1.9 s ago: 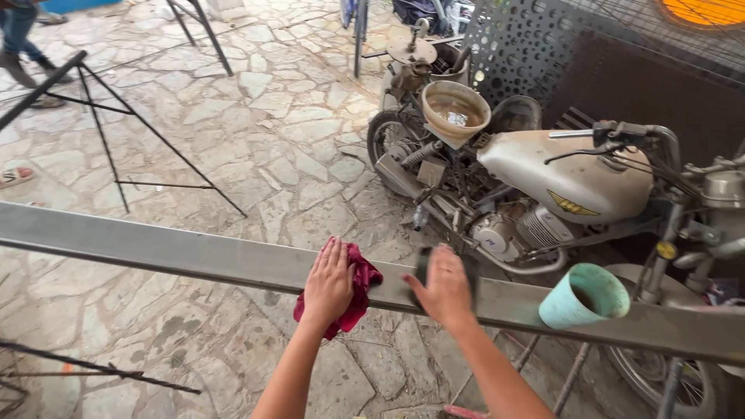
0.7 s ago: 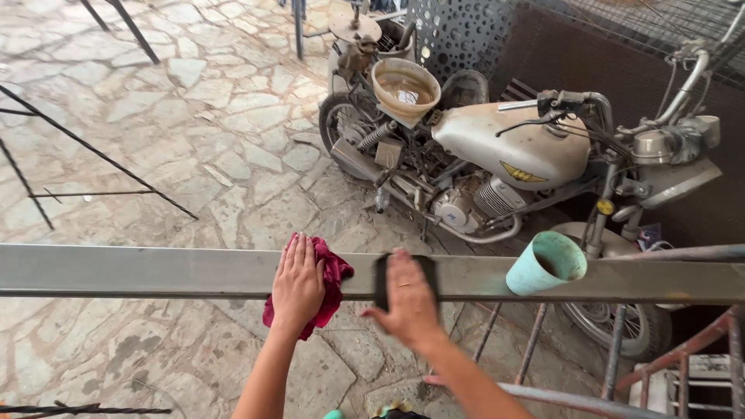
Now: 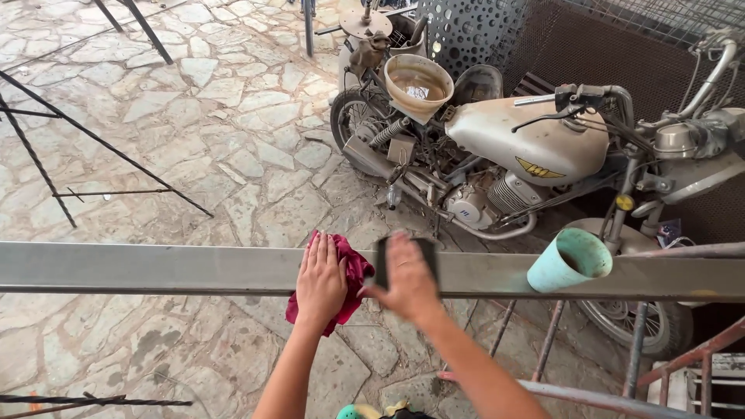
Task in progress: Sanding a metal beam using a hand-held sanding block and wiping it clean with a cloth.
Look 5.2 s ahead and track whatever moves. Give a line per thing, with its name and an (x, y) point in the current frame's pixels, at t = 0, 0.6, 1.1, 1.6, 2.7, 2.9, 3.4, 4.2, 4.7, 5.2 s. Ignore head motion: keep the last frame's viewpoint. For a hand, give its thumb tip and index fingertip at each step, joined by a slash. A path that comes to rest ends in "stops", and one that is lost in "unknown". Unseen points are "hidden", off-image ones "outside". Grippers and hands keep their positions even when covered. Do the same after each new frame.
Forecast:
magenta cloth: (333, 284) (335, 281) (335, 279) (335, 280) (334, 281) (334, 280) (334, 282) (335, 281) (336, 281) (431, 279)
black sanding pad: (406, 269) (409, 287) (436, 282) (454, 282) (455, 266) (399, 286) (414, 284) (458, 287) (460, 277) (489, 277)
left hand: (344, 261)/(331, 237) (345, 260)/(330, 237) (346, 259)/(330, 235) (346, 260)/(331, 237) (345, 259)/(329, 236) (346, 259)/(331, 235) (345, 259)/(330, 236) (347, 259)/(331, 235) (347, 258)/(329, 236) (457, 268)/(443, 241)
right hand: (356, 289)/(391, 236) (362, 305)/(395, 254) (387, 283)/(430, 247) (408, 276)/(450, 242) (401, 264)/(450, 231) (348, 297)/(387, 249) (364, 281)/(407, 245) (413, 280)/(455, 246) (419, 279)/(451, 241) (448, 292)/(479, 245)

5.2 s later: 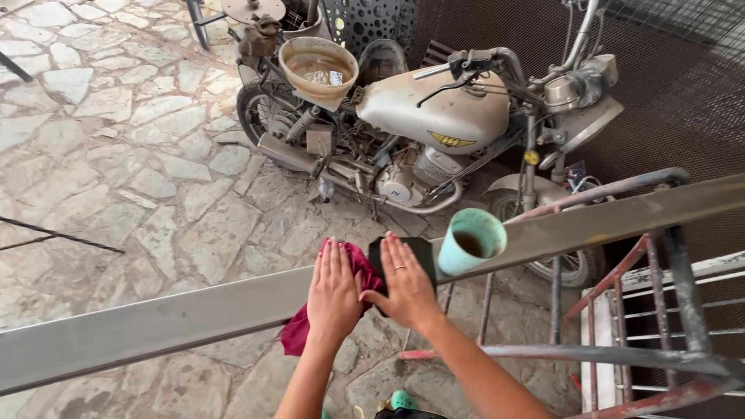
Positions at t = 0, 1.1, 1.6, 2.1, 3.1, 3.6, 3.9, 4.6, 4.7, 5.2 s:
magenta cloth: (338, 293) (300, 306) (299, 306) (290, 311) (286, 309) stops
black sanding pad: (403, 272) (393, 278) (393, 278) (393, 278) (386, 255) (360, 272) (395, 256) (377, 275) (379, 263) (357, 257)
mint green plastic cup: (470, 242) (500, 232) (621, 210) (610, 214) stops
left hand: (363, 275)/(344, 249) (294, 283)/(275, 260) (294, 283)/(277, 259) (292, 285)/(274, 263) stops
right hand: (356, 304)/(381, 245) (476, 255)/(492, 227) (591, 216)/(635, 203) (541, 262)/(568, 252) (340, 275)/(368, 228) (313, 295)/(333, 242) (349, 268)/(376, 224) (331, 300)/(355, 247) (333, 285)/(359, 232) (319, 273)/(336, 232)

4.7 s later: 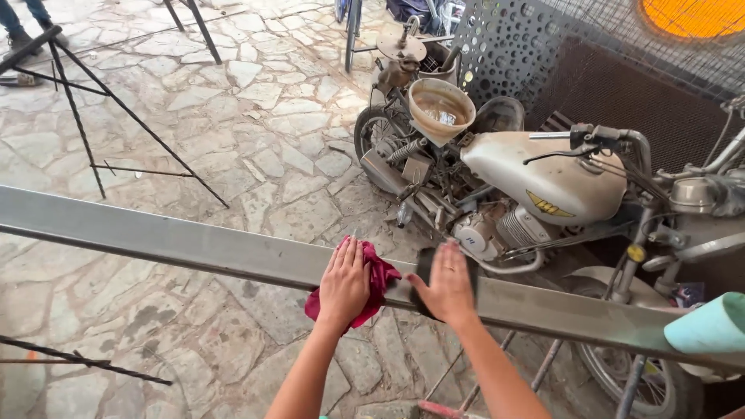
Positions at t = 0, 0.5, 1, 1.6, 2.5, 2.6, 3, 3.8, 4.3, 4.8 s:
black sanding pad: (446, 283) (426, 271) (414, 285) (467, 305) (438, 313) (463, 305) (447, 297) (444, 304) (445, 310) (448, 301)
right hand: (402, 281)/(439, 246) (392, 268)/(418, 240) (373, 285)/(400, 249) (424, 295)/(459, 263) (400, 312)/(425, 268) (417, 302)/(451, 261) (401, 294)/(433, 254) (407, 295)/(437, 257) (408, 303)/(442, 262) (414, 306)/(447, 261)

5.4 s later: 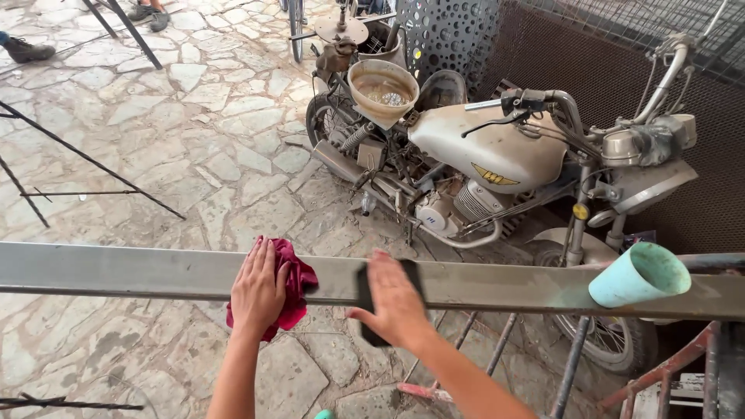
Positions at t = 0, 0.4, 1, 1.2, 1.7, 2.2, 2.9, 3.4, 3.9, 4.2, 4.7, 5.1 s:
magenta cloth: (275, 287) (273, 284) (272, 284) (270, 285) (269, 286) (270, 284) (273, 281) (293, 286) stops
black sanding pad: (390, 300) (393, 265) (428, 270) (351, 262) (394, 262) (394, 264) (419, 278) (433, 270) (428, 259) (438, 273) (409, 271) (392, 277)
left hand: (288, 266)/(271, 242) (283, 264)/(271, 240) (279, 262)/(268, 241) (277, 263)/(266, 241) (277, 262)/(265, 241) (279, 263)/(266, 240) (287, 267)/(272, 240) (308, 268)/(297, 241) stops
right hand: (342, 314)/(371, 261) (347, 258)/(381, 227) (391, 248)/(438, 231) (310, 246)/(352, 224) (351, 235)/(399, 234) (353, 239)/(401, 229) (372, 271)/(418, 235) (390, 260)/(424, 228) (384, 243)/(419, 227) (387, 270)/(424, 234) (361, 274)/(399, 232) (343, 285)/(384, 237)

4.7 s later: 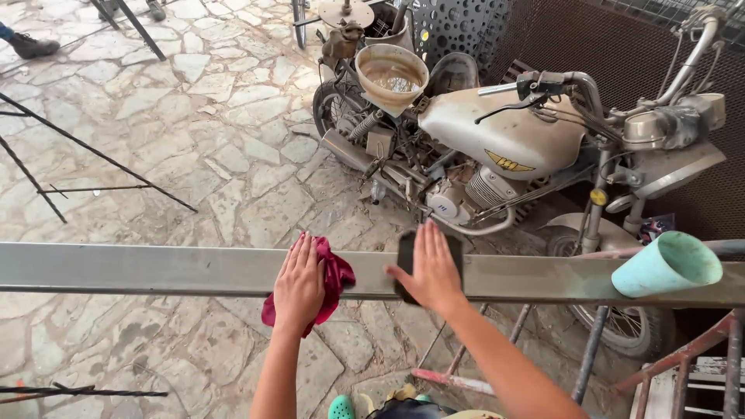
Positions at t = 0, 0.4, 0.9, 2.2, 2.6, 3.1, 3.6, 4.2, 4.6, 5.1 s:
black sanding pad: (430, 268) (413, 274) (425, 264) (441, 269) (455, 276) (460, 268) (455, 264) (422, 262) (435, 256) (419, 258)
right hand: (382, 272)/(418, 228) (364, 283)/(403, 234) (379, 263)/(415, 228) (396, 267)/(429, 232) (409, 276)/(441, 238) (415, 268)/(446, 230) (410, 253)/(441, 225) (380, 261)/(409, 229) (391, 252)/(424, 220) (374, 259)/(405, 225)

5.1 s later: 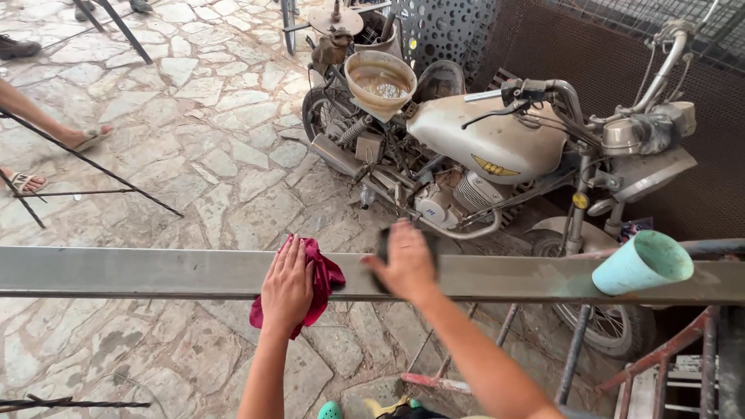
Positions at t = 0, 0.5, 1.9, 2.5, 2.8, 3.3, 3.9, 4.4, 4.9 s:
black sanding pad: (406, 260) (385, 266) (379, 276) (431, 280) (398, 271) (400, 278) (439, 279) (451, 272) (448, 268)
right hand: (362, 261)/(393, 227) (341, 273)/(369, 231) (331, 292)/(360, 238) (385, 285)/(418, 242) (351, 274)/(383, 229) (353, 289)/(383, 236) (390, 282)/(426, 240) (408, 270)/(443, 233) (409, 261)/(440, 229)

